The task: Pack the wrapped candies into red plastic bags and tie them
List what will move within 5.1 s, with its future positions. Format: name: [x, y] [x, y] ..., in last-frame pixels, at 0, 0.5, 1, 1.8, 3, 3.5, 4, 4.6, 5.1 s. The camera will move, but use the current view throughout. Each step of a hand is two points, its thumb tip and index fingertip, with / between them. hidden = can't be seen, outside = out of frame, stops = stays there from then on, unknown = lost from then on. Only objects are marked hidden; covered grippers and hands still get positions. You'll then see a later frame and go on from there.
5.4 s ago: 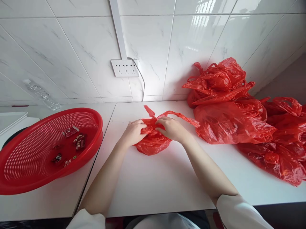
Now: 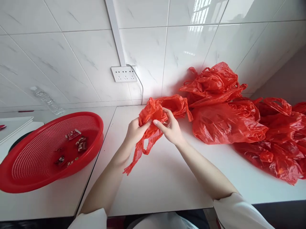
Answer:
red plastic bag: [151, 120] [148, 118] [141, 122] [151, 138] [143, 146] [146, 151] [140, 152] [130, 158] [130, 158]
handful of wrapped candies: [76, 144] [76, 144] [76, 144] [76, 144] [76, 144] [76, 144] [76, 144] [76, 144] [75, 152]
right hand: [166, 112]/[162, 108] [175, 106]/[176, 106] [150, 124]/[156, 112] [156, 123]/[155, 123] [164, 129]/[164, 125] [156, 141]/[156, 142] [149, 153]/[144, 153] [161, 157]/[153, 157] [80, 185]/[65, 173]

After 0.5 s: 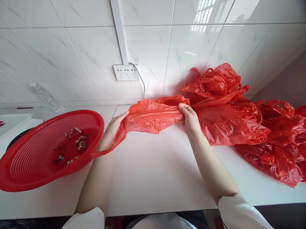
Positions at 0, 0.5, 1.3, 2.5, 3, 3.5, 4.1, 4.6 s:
red plastic bag: [153, 117] [146, 120] [155, 137] [148, 145] [150, 150] [144, 151] [135, 156] [135, 156]
right hand: [180, 105]/[181, 106] [154, 123]/[160, 111] [161, 122]/[160, 122] [168, 129]/[168, 124] [159, 140]/[159, 141] [152, 153]/[147, 152] [165, 157]/[158, 157] [83, 182]/[69, 169]

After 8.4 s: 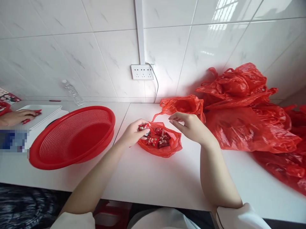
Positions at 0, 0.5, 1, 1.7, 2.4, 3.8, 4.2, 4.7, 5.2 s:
red plastic bag: [160, 140] [159, 138] [162, 125] [166, 127] [164, 128] [165, 129] [169, 138] [169, 139] [167, 143]
left hand: [151, 131]/[151, 125] [142, 134]/[134, 123] [139, 107]/[135, 111] [158, 129]/[159, 120] [152, 109]/[155, 113] [163, 113]/[169, 118] [164, 121]/[168, 120] [157, 126]/[159, 115] [151, 130]/[152, 124]
right hand: [172, 121]/[169, 123] [178, 138]/[180, 124] [195, 98]/[197, 91] [177, 130]/[176, 117] [177, 107]/[177, 115] [173, 121]/[175, 127] [168, 117]/[161, 121] [178, 121]/[175, 124] [170, 134]/[169, 127]

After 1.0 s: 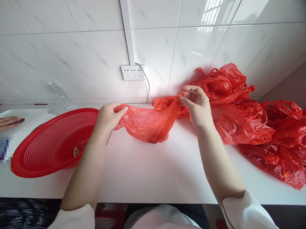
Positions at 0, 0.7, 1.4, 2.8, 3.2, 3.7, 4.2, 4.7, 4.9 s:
red plastic bag: [149, 125] [156, 127] [153, 129] [154, 130] [157, 138] [158, 139] [157, 142] [165, 151] [217, 127]
left hand: [128, 109]/[124, 113] [149, 129]/[150, 120] [143, 110]/[146, 113] [153, 114]/[158, 118] [154, 121]/[158, 120] [147, 126]/[149, 116] [143, 131]/[144, 125] [155, 146]/[152, 147] [152, 141]/[152, 143]
right hand: [180, 98]/[182, 91] [167, 129]/[167, 116] [165, 107]/[167, 115] [162, 121]/[164, 126] [158, 117]/[152, 122] [167, 120]/[165, 124] [161, 134]/[160, 127] [166, 143]/[159, 141] [226, 120]/[220, 111]

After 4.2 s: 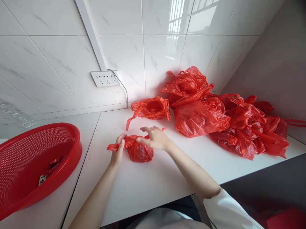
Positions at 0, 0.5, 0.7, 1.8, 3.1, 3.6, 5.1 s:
bundle of red plastic bags: [151, 108] [151, 108] [151, 108] [150, 111] [142, 131] [171, 111] [156, 110]
red plastic bag: [140, 149] [148, 157] [188, 125] hidden hidden hidden hidden
red plastic bag: hidden hidden hidden hidden hidden [119, 145] [89, 166]
left hand: [124, 140]/[125, 133] [138, 154]/[135, 155] [135, 149]/[136, 150] [134, 153]/[137, 153] [136, 130]/[136, 131] [110, 140]/[111, 141] unknown
right hand: [141, 140]/[141, 133] [148, 148]/[141, 148] [194, 118]/[188, 111] [149, 109]/[152, 108] [138, 127]/[136, 124] [163, 106]/[161, 108] [105, 146]/[103, 147]

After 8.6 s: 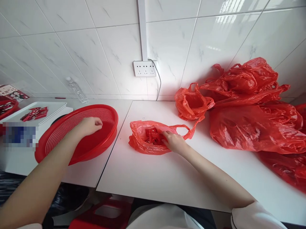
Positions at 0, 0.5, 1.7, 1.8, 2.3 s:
red plastic bag: [151, 138] [155, 137] [169, 129] [169, 129] [159, 135]
handful of red wrapped candies: [153, 137] [153, 137] hidden hidden [165, 136]
left hand: [103, 130]/[104, 128] [143, 132]/[147, 125] [140, 101]/[134, 110] [140, 100]/[136, 108] [150, 150]/[154, 132]
right hand: [165, 139]/[162, 134] [176, 135]/[173, 131] [205, 88]/[204, 86] [207, 89]/[205, 86] [180, 149]/[176, 122]

